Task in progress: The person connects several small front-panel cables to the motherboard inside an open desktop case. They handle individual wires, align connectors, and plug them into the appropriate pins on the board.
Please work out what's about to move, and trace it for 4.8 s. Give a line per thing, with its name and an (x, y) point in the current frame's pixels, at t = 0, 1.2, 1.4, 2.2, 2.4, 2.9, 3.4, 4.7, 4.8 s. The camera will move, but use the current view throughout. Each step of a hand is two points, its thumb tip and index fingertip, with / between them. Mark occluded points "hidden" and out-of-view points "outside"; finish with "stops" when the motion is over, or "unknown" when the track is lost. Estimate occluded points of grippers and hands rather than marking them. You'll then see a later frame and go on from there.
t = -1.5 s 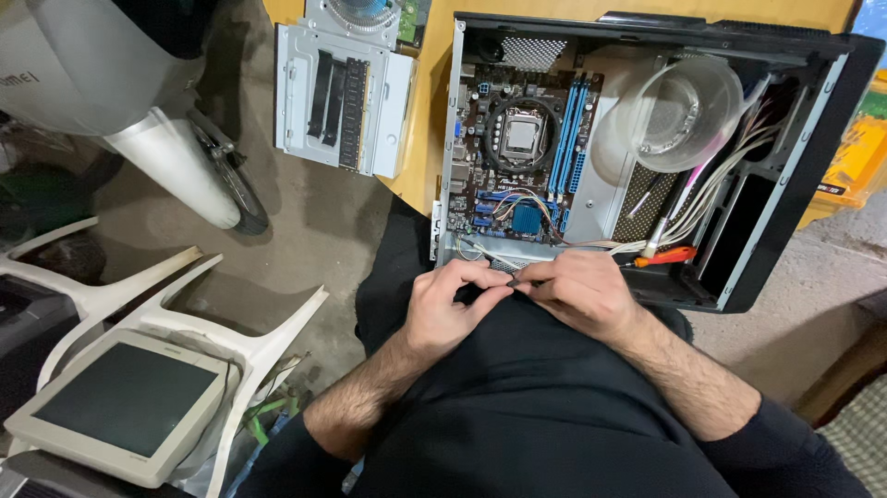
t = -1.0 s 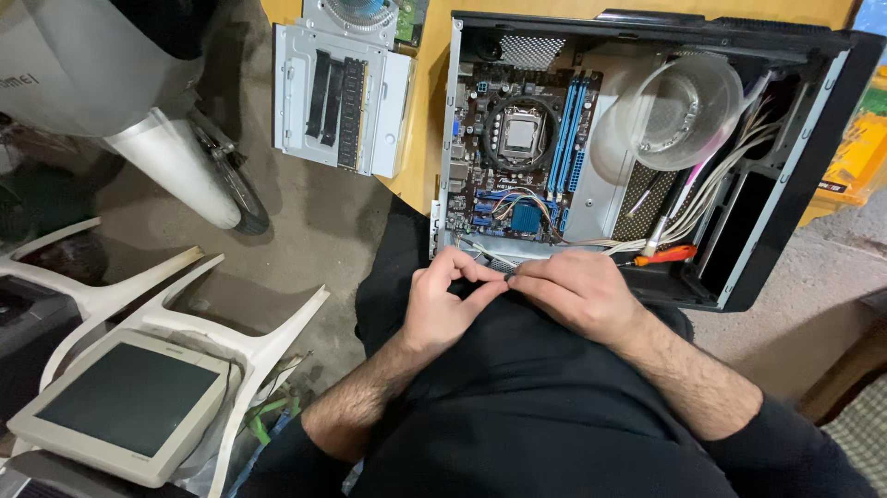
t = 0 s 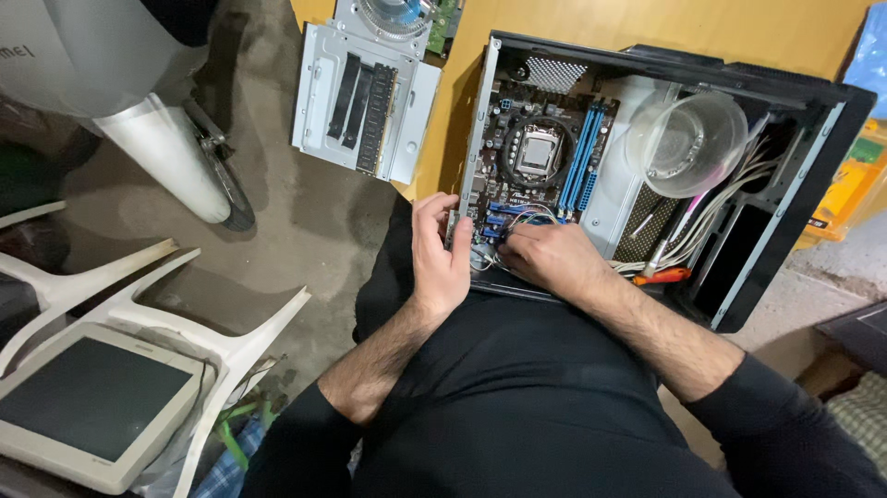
right hand: (507, 257)/(519, 255) (513, 249)/(525, 245) (513, 250)/(510, 238) (515, 250)/(516, 241) (516, 247)/(524, 240) (513, 248)/(527, 248) (509, 248)/(524, 247) (516, 239)/(516, 238) (508, 240)/(515, 238)

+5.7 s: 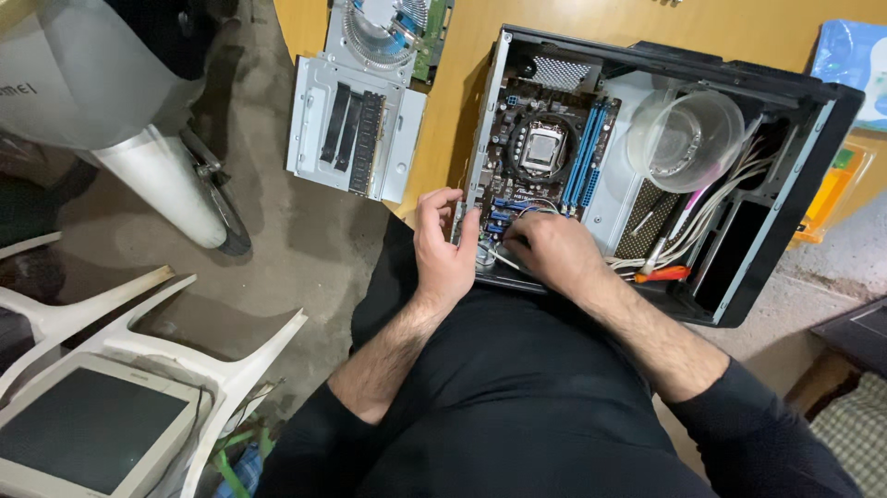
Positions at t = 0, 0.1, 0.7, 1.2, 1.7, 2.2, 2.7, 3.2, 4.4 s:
white cable with black connector (USB lead): hidden hidden hidden hidden hidden (558, 245) (576, 245) (574, 249) (570, 252)
left hand: (474, 210)/(459, 193) (474, 211)/(458, 194) (474, 209)/(461, 191) (475, 202)/(466, 188) (470, 200)/(464, 185) (474, 203)/(464, 184) (581, 241)/(578, 234) (580, 243)/(577, 239) (478, 202)/(475, 188)
right hand: (508, 245)/(510, 242) (508, 245)/(510, 241) (531, 257)/(529, 256) (510, 289)/(510, 246) (508, 287)/(506, 237) (554, 251)/(532, 231) (572, 248)/(567, 240) (570, 250)/(567, 243) (563, 260)/(563, 235)

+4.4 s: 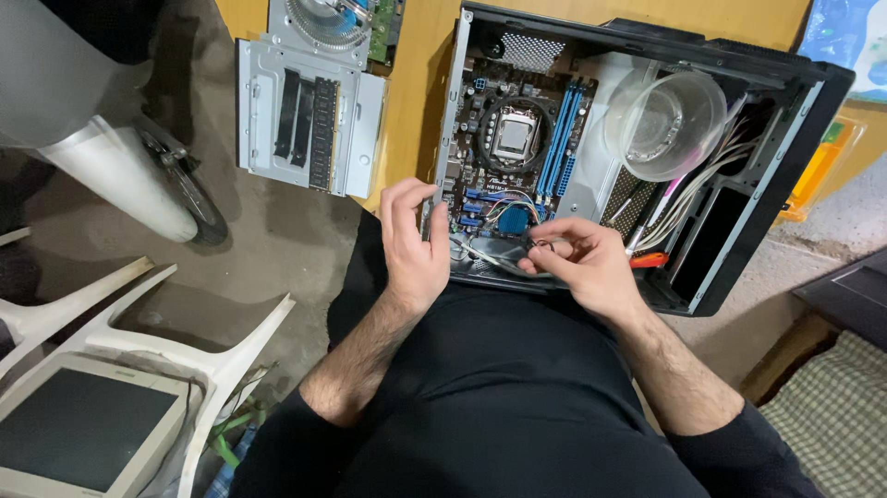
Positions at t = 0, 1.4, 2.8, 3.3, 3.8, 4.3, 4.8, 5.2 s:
white cable with black connector (USB lead): (541, 246) (496, 239) (489, 233) (483, 230) (482, 231) (482, 219) (480, 202) (481, 202)
left hand: (439, 201)/(434, 187) (438, 201)/(433, 188) (436, 201)/(431, 188) (432, 201)/(427, 188) (440, 201)/(434, 188) (451, 203)/(446, 192) (469, 190)/(457, 181) (469, 189)/(459, 178)
right hand: (534, 255)/(533, 229) (499, 250)/(502, 238) (494, 252)/(506, 240) (487, 249)/(506, 241) (487, 240)/(498, 234) (493, 220)/(493, 232) (492, 213)/(491, 223) (497, 216)/(496, 223)

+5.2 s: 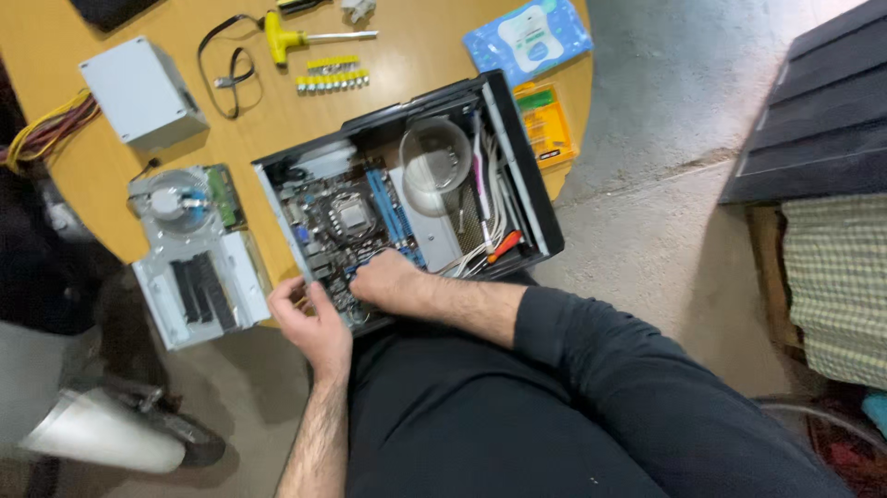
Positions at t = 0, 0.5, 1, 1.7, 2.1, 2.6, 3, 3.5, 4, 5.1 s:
white cable with black connector (USB lead): (355, 288) (371, 316) stops
bundle of thin multicolored front-panel wires: (370, 275) (370, 275) (370, 275) (370, 275) (370, 275) (370, 275) (365, 273) (365, 271) (397, 235) (379, 241)
left hand: (312, 282)/(299, 279) (302, 298)/(297, 294) (382, 339)/(363, 308) (373, 321)/(363, 303) (373, 316)/(363, 299) (372, 322)/(361, 301) (378, 341)/(327, 310) (370, 349)/(316, 314) (336, 336)/(308, 319) (324, 328)/(309, 316)
right hand: (372, 290)/(376, 295) (397, 292)/(402, 287) (387, 341)/(387, 313) (391, 320)/(386, 316) (391, 313)/(372, 314) (390, 310)/(365, 300) (383, 270)/(386, 266) (397, 271)/(388, 264) (421, 256)/(412, 256) (409, 266)/(402, 265)

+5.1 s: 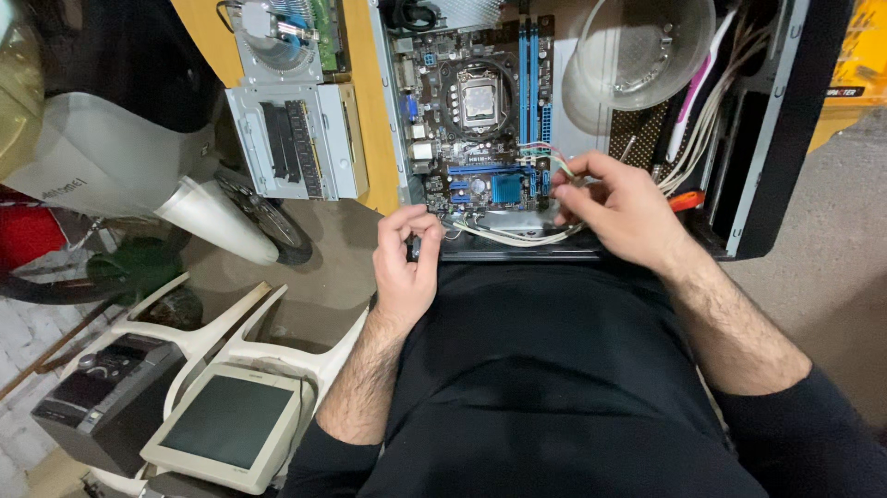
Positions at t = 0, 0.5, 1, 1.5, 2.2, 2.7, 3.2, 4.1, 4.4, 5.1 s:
white cable with black connector (audio lead): (460, 228) (460, 228) (460, 228) (484, 225) (463, 219) (466, 220) (452, 227) (472, 236) stops
bundle of thin multicolored front-panel wires: (546, 152) (521, 142) stops
left hand: (436, 227)/(423, 209) (467, 248)/(462, 204) (469, 263)/(461, 222) (483, 227)/(476, 216) (455, 222)/(461, 205) (456, 221)/(468, 208) (449, 234)/(454, 216) (448, 233)/(444, 224) (475, 238)/(462, 201) (499, 267)/(468, 219)
right hand: (564, 188)/(554, 181) (514, 215)/(490, 197) (500, 229)/(495, 213) (502, 217)/(501, 211) (484, 226)/(474, 220) (483, 224)/(479, 223) (500, 263)/(509, 242) (515, 215)/(505, 209) (522, 251)/(528, 242) (697, 155)/(686, 137)

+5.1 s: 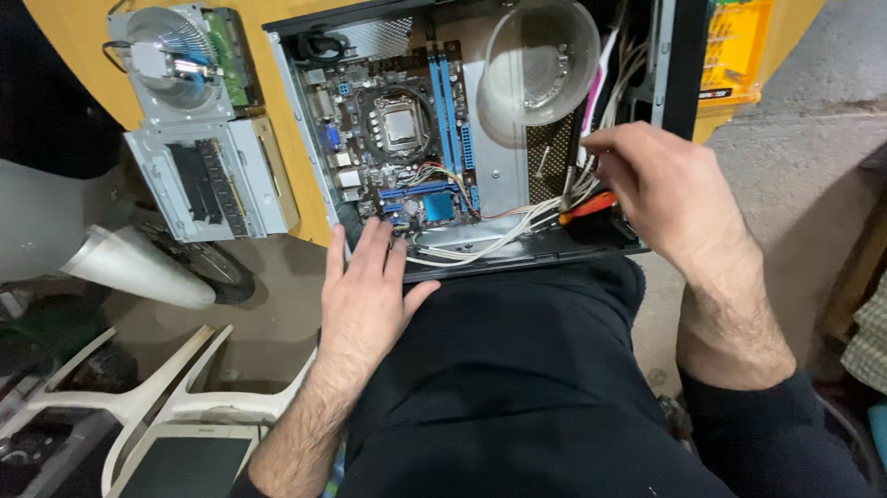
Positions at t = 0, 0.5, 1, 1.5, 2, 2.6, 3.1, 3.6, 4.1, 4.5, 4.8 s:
bundle of thin multicolored front-panel wires: (441, 176) (441, 176) (455, 188) (463, 253) (465, 258) (444, 259) (459, 257) (469, 262) (452, 224) (460, 246) (466, 228)
left hand: (438, 285)/(401, 242) (422, 285)/(380, 260) (437, 281)/(400, 233) (451, 246)/(463, 225) (478, 292)/(447, 217) (446, 260)/(428, 242) (480, 251)/(477, 228) (474, 248)/(480, 238) (469, 225)/(472, 217) (490, 237)/(484, 219) (481, 227)/(474, 220)
right hand: (599, 162)/(587, 147) (628, 164)/(612, 141) (475, 237)/(491, 219) (479, 251)/(488, 256) (496, 241)/(489, 237) (473, 260)/(460, 259) (487, 240)/(493, 232) (491, 251)/(492, 232) (495, 241)/(490, 237) stops

